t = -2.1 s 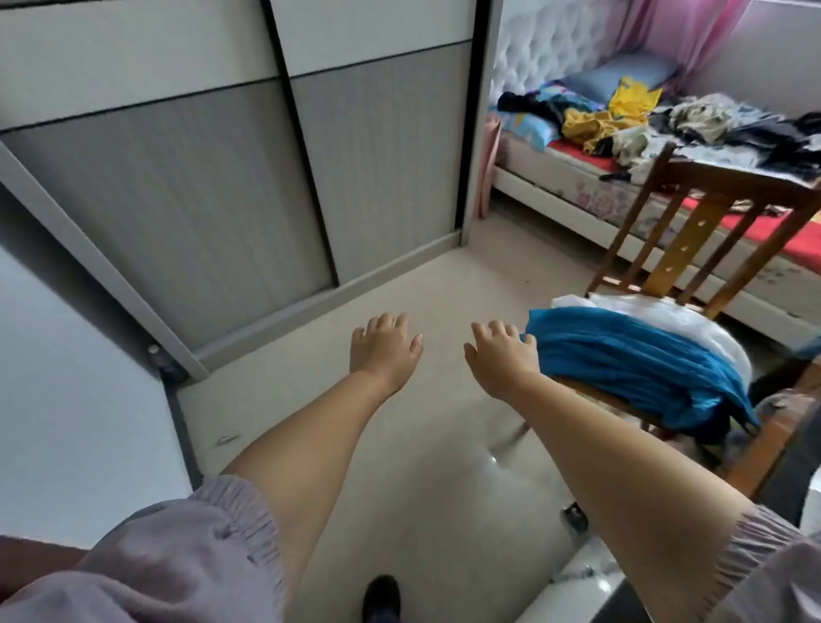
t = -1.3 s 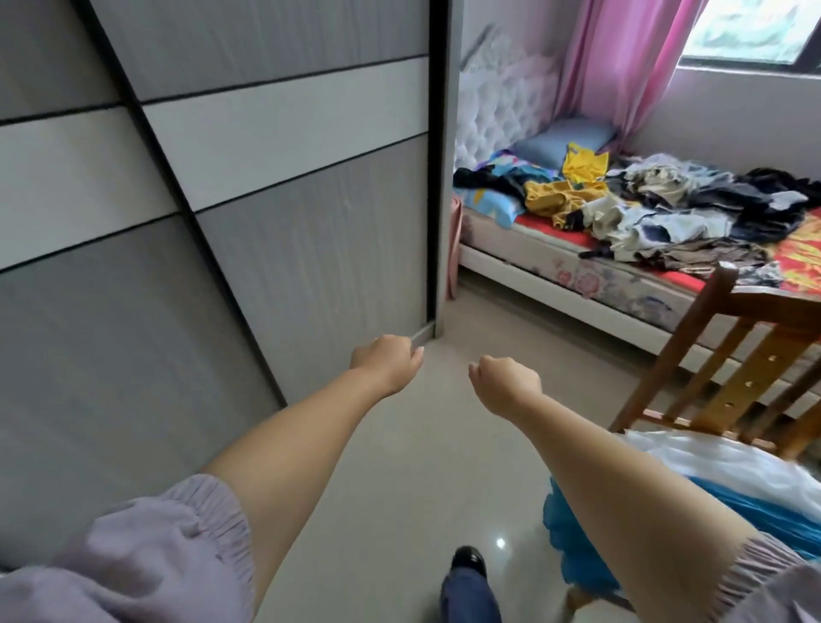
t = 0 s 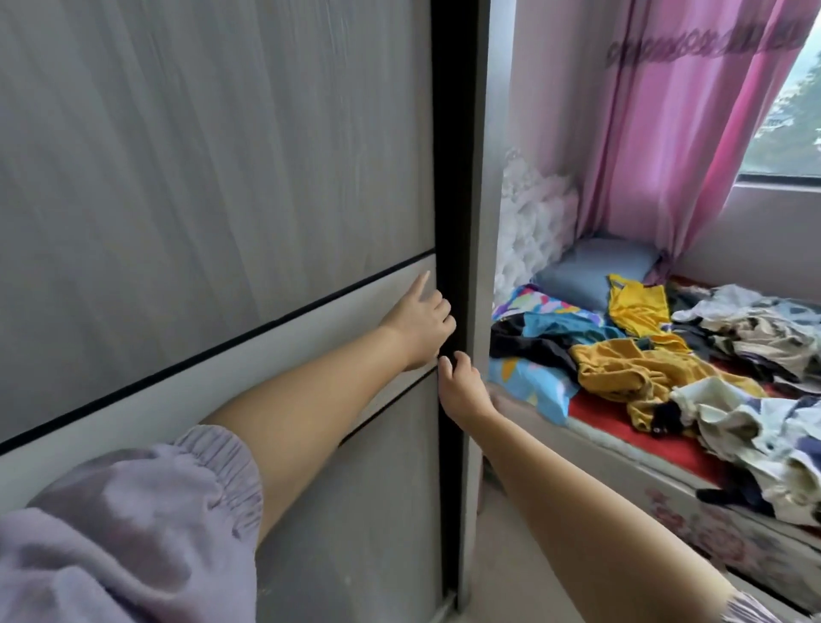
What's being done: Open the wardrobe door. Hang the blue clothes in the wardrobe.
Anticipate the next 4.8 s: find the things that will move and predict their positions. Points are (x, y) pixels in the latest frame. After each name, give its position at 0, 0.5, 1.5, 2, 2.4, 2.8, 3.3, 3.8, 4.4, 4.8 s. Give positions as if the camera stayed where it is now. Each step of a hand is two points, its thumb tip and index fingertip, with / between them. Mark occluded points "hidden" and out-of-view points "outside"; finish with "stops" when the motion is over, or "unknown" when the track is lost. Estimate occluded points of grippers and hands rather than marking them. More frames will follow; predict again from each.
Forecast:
grey sliding wardrobe door with white stripe: (257, 283) (262, 266) outside hidden hidden hidden hidden hidden hidden hidden
left hand: (440, 332)/(447, 309) (431, 313)/(439, 295) (43, 543)/(51, 541) outside outside outside outside outside outside unknown
right hand: (443, 362)/(450, 355) (432, 329)/(440, 336) (87, 573)/(120, 570) outside outside outside (139, 607)/(167, 586) outside outside unknown

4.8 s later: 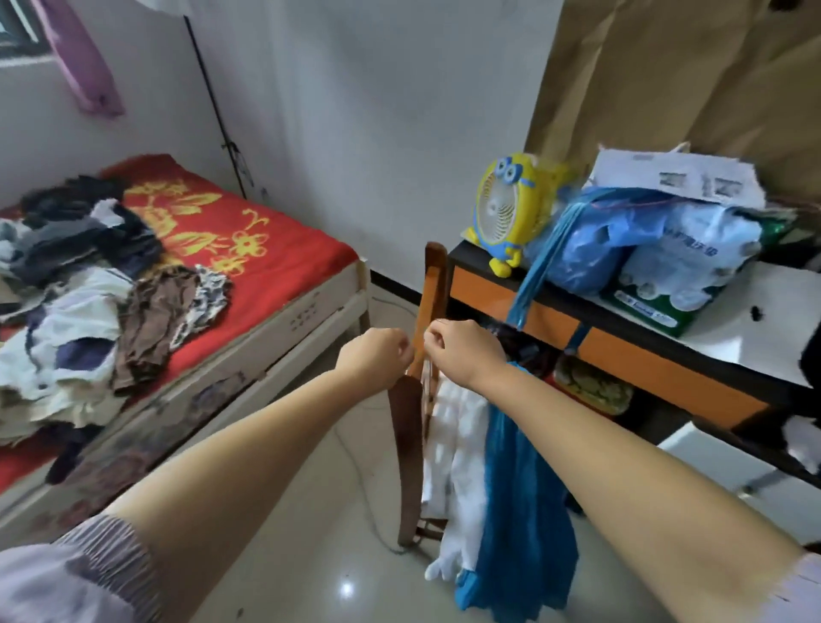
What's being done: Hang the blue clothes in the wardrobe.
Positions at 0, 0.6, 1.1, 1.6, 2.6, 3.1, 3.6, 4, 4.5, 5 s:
blue dress: (523, 514) (523, 514) (523, 514) (518, 474) (543, 423) outside outside outside hidden hidden
left hand: (409, 339)/(401, 354) (496, 334)/(483, 350) (537, 389)/(529, 399) (514, 403)/(491, 389) (512, 331)/(535, 331) outside/(445, 590) unknown
right hand: (428, 331)/(434, 347) (535, 351)/(538, 366) (579, 379)/(584, 395) (527, 401)/(550, 408) (595, 439)/(562, 420) (447, 613)/(407, 610) unknown

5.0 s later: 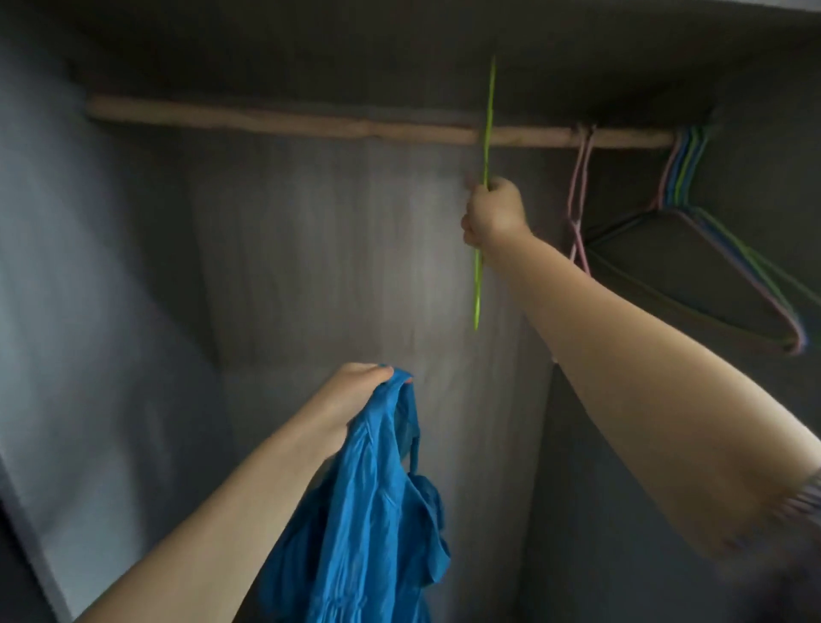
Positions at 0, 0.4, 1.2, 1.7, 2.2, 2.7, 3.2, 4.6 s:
blue dress: (366, 514) (363, 540) outside outside (265, 418) (218, 356) (186, 376) hidden
lime green hanger: (482, 212) (493, 400) outside (539, 569) (124, 250) (99, 206) (83, 203) hidden
left hand: (392, 373)/(410, 390) (379, 375)/(387, 389) (333, 430)/(358, 444) (452, 508)/(452, 537) (133, 219)/(186, 246) (105, 281)/(131, 261) (47, 288)/(58, 207) unknown
right hand: (479, 196)/(468, 192) (491, 327)/(477, 345) (535, 573)/outside (449, 452)/(445, 461) (132, 199)/(128, 185) (124, 205)/(136, 205) (93, 190)/(139, 185) unknown

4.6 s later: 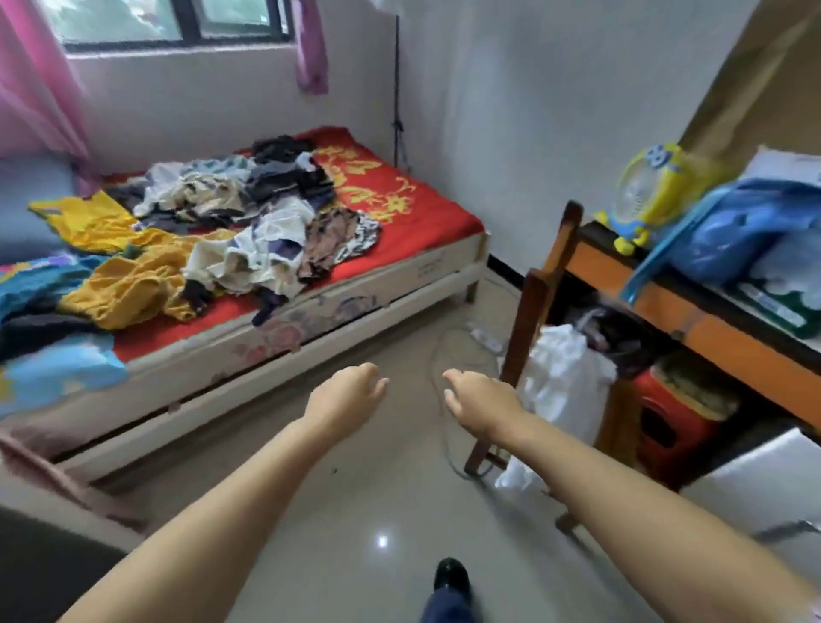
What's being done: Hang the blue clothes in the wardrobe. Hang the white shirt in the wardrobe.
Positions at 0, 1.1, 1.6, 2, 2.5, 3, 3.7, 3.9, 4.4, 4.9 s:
white shirt: (562, 392) (562, 392) (576, 396) (633, 339) (551, 370) (409, 424) (99, 491) outside outside hidden
left hand: (387, 375)/(377, 380) (587, 378)/(566, 358) (563, 355)/(565, 356) (655, 336)/(659, 334) (519, 355)/(541, 380) (288, 407)/(301, 395) outside outside unknown
right hand: (446, 385)/(446, 373) (605, 382)/(614, 381) (604, 375)/(600, 380) (647, 310)/(637, 309) unknown

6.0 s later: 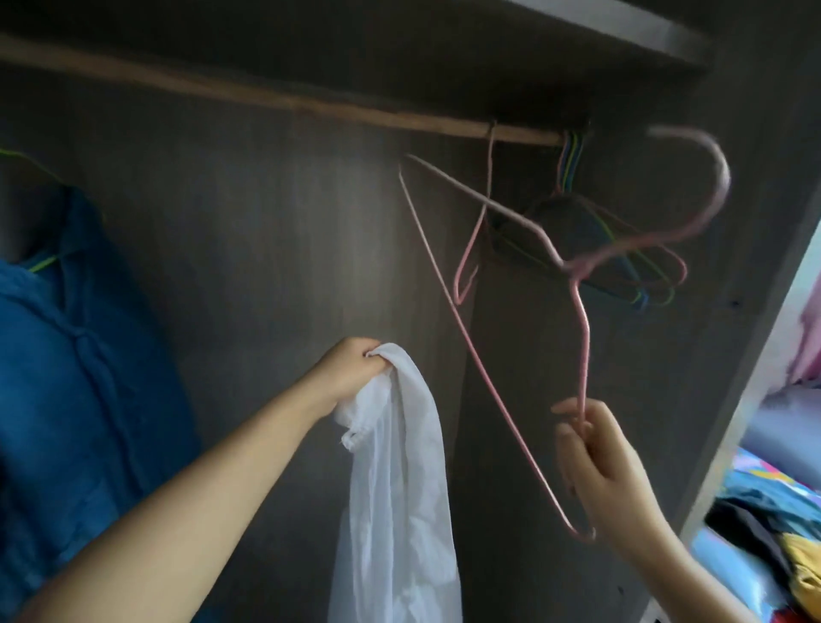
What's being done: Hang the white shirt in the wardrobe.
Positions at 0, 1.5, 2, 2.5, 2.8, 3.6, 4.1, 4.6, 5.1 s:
white shirt: (398, 488) outside outside outside outside (366, 467) (179, 380) (115, 450) (174, 593)
pink hanger: (539, 321) outside (542, 572) (568, 585) (543, 545) (304, 322) (80, 162) (20, 176) hidden
left hand: (383, 361)/(386, 366) (680, 579)/(673, 602) (497, 523)/(492, 540) (503, 538)/(508, 568) (499, 532)/(492, 548) (248, 303)/(244, 291) (130, 179)/(117, 168) (31, 223)/(11, 166) (534, 512)/(535, 482)
right hand: (564, 413)/(552, 412) outside outside (729, 591)/(723, 613) outside (438, 347)/(418, 369) (130, 225)/(113, 245) (125, 310)/(130, 276) (665, 586)/(654, 531)

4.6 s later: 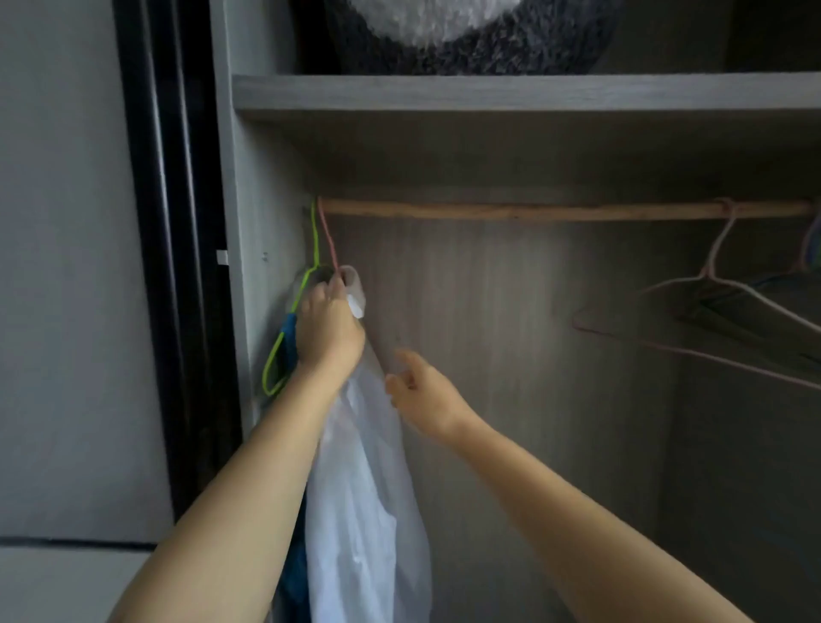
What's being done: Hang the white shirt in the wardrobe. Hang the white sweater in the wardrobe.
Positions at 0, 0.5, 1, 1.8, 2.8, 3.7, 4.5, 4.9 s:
white shirt: (362, 482) outside stops
left hand: (345, 314)/(338, 278) outside unknown
right hand: (391, 377)/(391, 350) outside unknown

